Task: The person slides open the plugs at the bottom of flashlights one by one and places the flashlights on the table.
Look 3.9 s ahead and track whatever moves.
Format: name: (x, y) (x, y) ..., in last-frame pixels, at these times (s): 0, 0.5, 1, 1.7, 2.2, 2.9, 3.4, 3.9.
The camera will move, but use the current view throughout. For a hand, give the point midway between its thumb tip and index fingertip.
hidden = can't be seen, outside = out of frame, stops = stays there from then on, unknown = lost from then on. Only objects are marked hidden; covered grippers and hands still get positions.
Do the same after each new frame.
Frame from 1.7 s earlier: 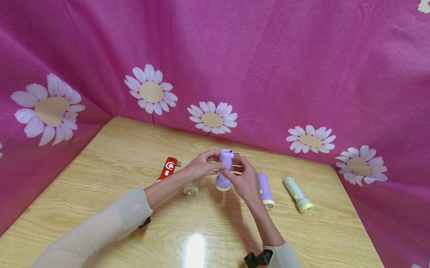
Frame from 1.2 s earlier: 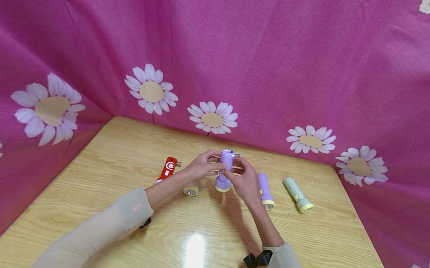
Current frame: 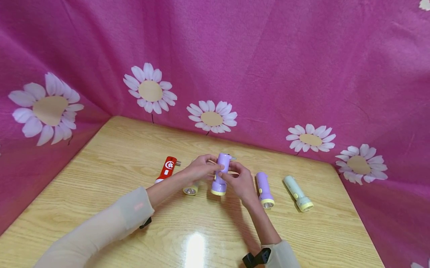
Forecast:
left hand: (224, 164) (224, 166) (223, 167) (222, 170) (222, 170) (222, 172) stops

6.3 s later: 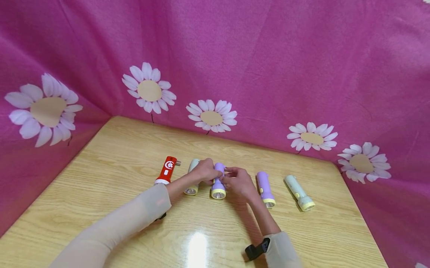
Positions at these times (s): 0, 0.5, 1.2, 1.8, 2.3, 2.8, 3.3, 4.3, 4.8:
right hand: (226, 172) (242, 164) (259, 165) (267, 170) (268, 177) (266, 179) (264, 182) (264, 181) (264, 177)

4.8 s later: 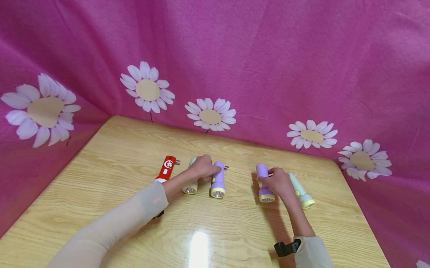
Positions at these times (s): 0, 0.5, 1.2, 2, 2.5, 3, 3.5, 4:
purple flashlight with yellow rim: (265, 183) (263, 180) (261, 175) (257, 171) (255, 171) (253, 170) stops
left hand: (218, 170) (219, 164) (226, 158) (234, 159) (236, 159) (238, 157) (243, 155) (246, 156)
right hand: (264, 175) (262, 172) (261, 166) (257, 162) (256, 161) (252, 161) stops

